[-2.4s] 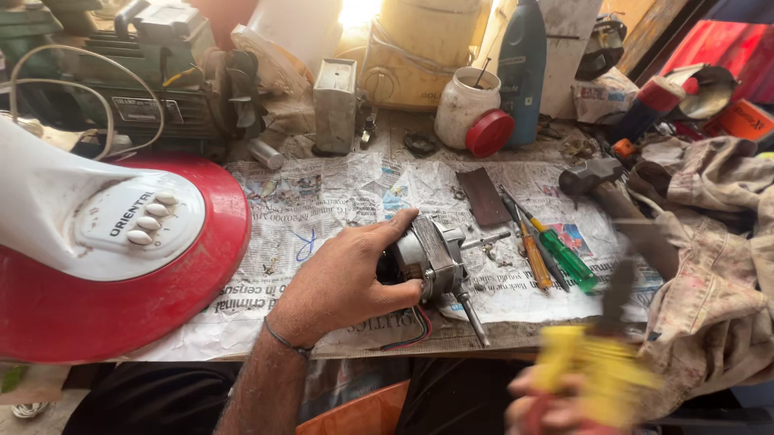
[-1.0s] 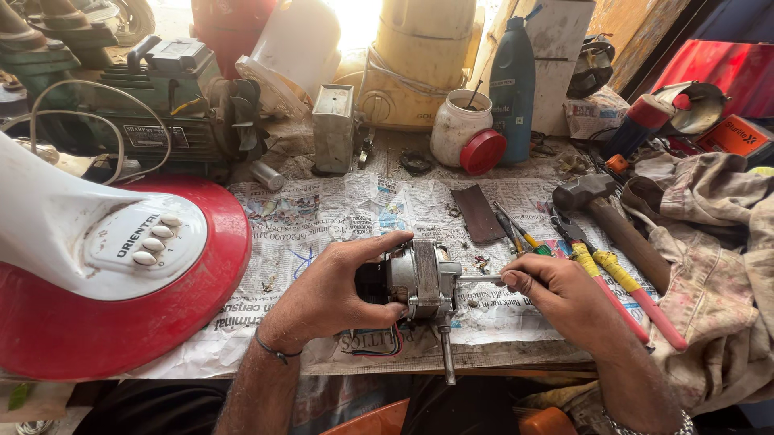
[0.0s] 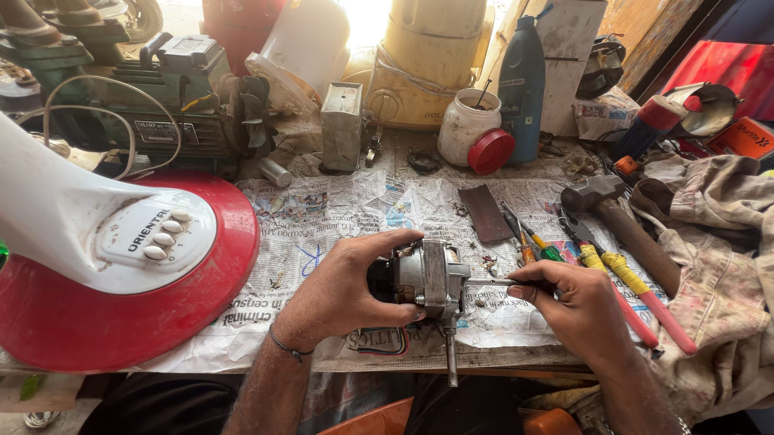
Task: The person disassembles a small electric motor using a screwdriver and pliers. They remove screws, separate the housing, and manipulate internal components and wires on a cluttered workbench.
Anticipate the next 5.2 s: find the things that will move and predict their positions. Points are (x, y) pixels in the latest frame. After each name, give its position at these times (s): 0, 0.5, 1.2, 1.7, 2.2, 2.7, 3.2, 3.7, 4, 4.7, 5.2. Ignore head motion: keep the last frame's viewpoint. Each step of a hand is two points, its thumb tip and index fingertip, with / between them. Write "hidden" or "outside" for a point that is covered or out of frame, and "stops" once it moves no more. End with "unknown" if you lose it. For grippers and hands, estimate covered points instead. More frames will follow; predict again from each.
silver electric fan motor: (426, 280) (429, 280) (437, 300) (451, 267) (428, 274) (405, 288) (412, 294) (418, 298) stops
pliers with yellow and red handles: (607, 268) (607, 268) (607, 268) (607, 268) (607, 268) (607, 268) (607, 268) (607, 268) (607, 268) (607, 267) (473, 369)
left hand: (413, 313)/(423, 236) (421, 316)/(423, 237) (440, 348)/(446, 247) (444, 279)/(440, 229) (416, 313)/(417, 223) (409, 344)/(399, 236) (403, 350)/(401, 258) (408, 348)/(400, 258) (413, 346)/(408, 258) (425, 343)/(410, 248) (425, 340)/(412, 249)
right hand: (513, 291)/(512, 277) (514, 291)/(512, 275) (549, 319)/(558, 308) (556, 298)/(563, 294) (463, 303)/(472, 297) (455, 301)/(463, 293) (496, 308)/(498, 313) (504, 306)/(501, 303) (601, 277)/(629, 259) (611, 279)/(633, 281) (486, 400)/(479, 383)

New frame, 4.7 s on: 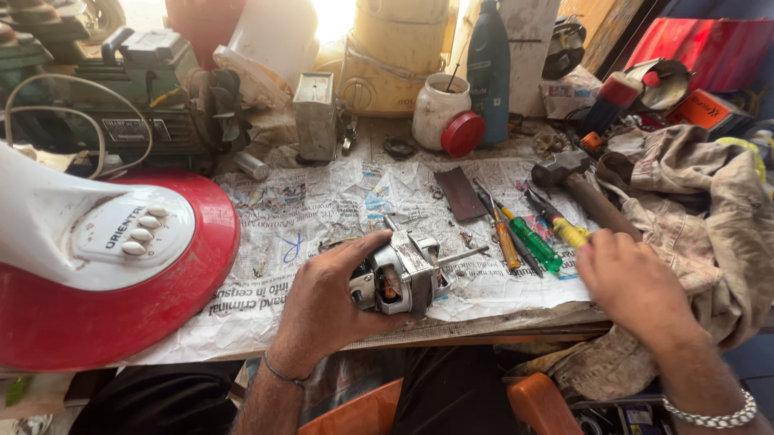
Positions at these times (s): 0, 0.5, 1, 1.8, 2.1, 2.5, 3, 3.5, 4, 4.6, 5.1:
pliers with yellow and red handles: (578, 239) (457, 346) (559, 348) (579, 234) stops
left hand: (409, 323)/(388, 232) (408, 319)/(390, 232) (407, 322)/(391, 235) (388, 334)/(395, 241) (386, 336)/(393, 243) (385, 336)/(393, 246) (390, 336)/(389, 246) (388, 329)/(353, 209) stops
right hand: (583, 251)/(604, 252) (472, 375)/(466, 360) (529, 351)/(519, 335) (488, 276)/(486, 264) (490, 265)/(485, 263) (485, 265)/(477, 268) (486, 277)/(482, 268) (483, 273)/(483, 266) (489, 259)/(483, 271) (484, 269)/(482, 266) (484, 262)/(482, 277)

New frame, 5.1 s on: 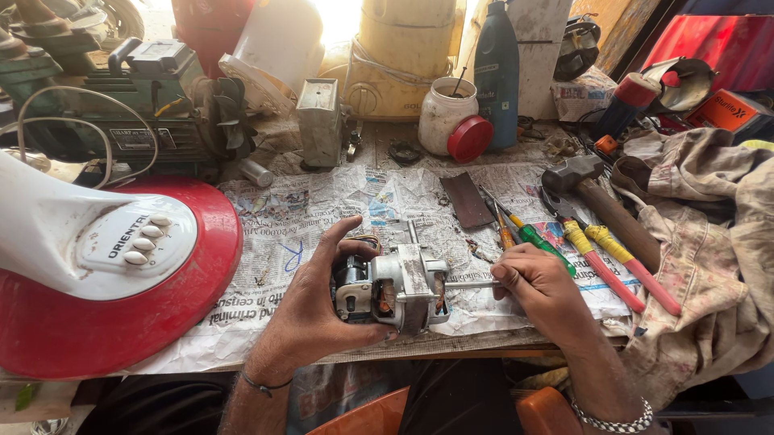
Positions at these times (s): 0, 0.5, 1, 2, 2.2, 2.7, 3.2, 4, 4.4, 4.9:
left hand: (389, 338)/(360, 218) (388, 341)/(368, 222) (399, 341)/(372, 227) (410, 337)/(392, 236) (434, 347)/(441, 252) (436, 333)/(438, 265) stops
right hand: (492, 268)/(491, 284) (486, 282)/(484, 284) (472, 286)/(475, 278) (471, 299)/(476, 283) (472, 316)/(478, 307) (496, 341)/(501, 319) (492, 351)/(501, 330) (490, 334)/(504, 349) (490, 332)/(500, 337) (482, 342)/(495, 330)

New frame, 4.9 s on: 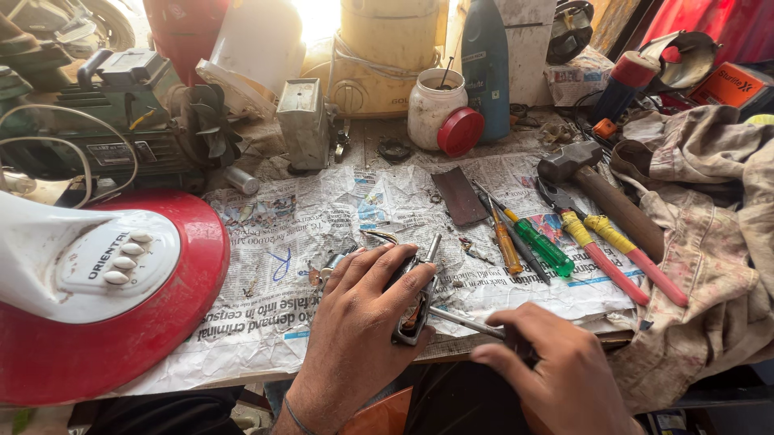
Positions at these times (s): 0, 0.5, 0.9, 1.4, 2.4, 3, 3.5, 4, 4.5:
silver electric fan motor: (403, 303) (403, 303) (404, 301) (350, 253) (365, 280) (369, 281) (378, 279) (377, 281) (382, 287)
left hand: (430, 335)/(429, 269) (430, 334)/(431, 270) (424, 346)/(426, 260) (381, 306)/(359, 204) (395, 339)/(397, 239) (399, 331)/(397, 234) (400, 331)/(405, 252) (393, 334)/(408, 237) (386, 328)/(408, 251)
right hand: (483, 340)/(496, 327) (485, 331)/(503, 330) (485, 338)/(493, 326) (388, 219)/(396, 202) (363, 201)/(326, 186) (371, 211)/(329, 166) (365, 219)/(348, 193) (365, 226)/(350, 190) (385, 211)/(359, 201)

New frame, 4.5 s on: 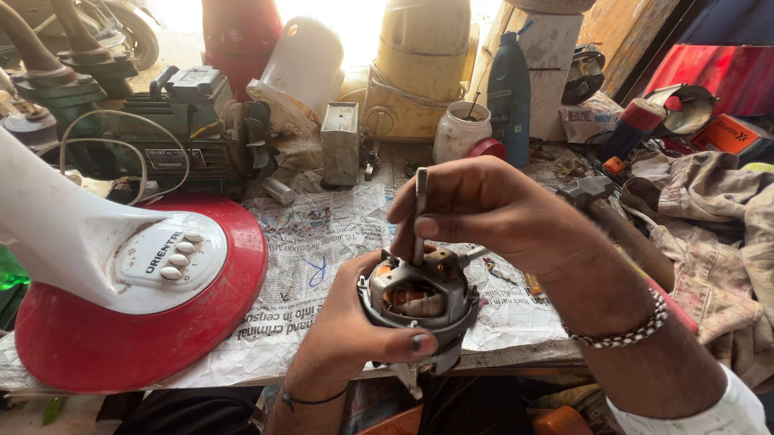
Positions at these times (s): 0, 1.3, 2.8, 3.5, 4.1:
silver electric fan motor: (417, 300) (409, 344) (412, 329) (418, 329) (419, 327)
left hand: (423, 338)/(435, 269) (374, 389)/(408, 270) (392, 379)/(442, 283) (402, 379)/(444, 286) (407, 375)/(445, 284)
right hand: (428, 229)/(400, 219) (390, 263)/(391, 245) (407, 257)/(391, 226) (417, 262)/(413, 234) (424, 267)/(417, 226)

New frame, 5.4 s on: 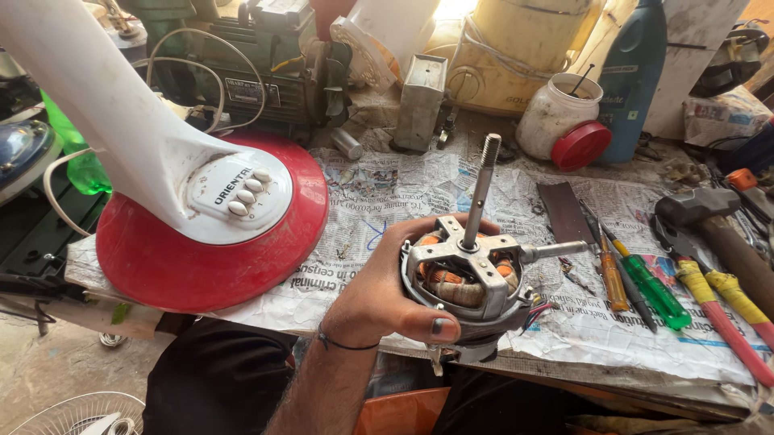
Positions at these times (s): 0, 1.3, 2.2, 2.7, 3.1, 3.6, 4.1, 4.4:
silver electric fan motor: (464, 278) (483, 292) (467, 288) (454, 286) (456, 281) (458, 278) (452, 283) (459, 284)
left hand: (459, 328)/(493, 233) (484, 331)/(485, 229) (460, 315)/(464, 227) (432, 301)/(429, 222) (434, 296)/(436, 225) (439, 286)/(445, 225) (442, 290)/(442, 224) (446, 291)/(450, 229)
right hand: (664, 291)/(669, 260) (630, 257)/(618, 196) (488, 214)/(486, 182) (501, 219)/(459, 177) (473, 209)/(461, 185) (504, 218)/(477, 168) (466, 213)/(472, 193) (470, 209)/(469, 185)

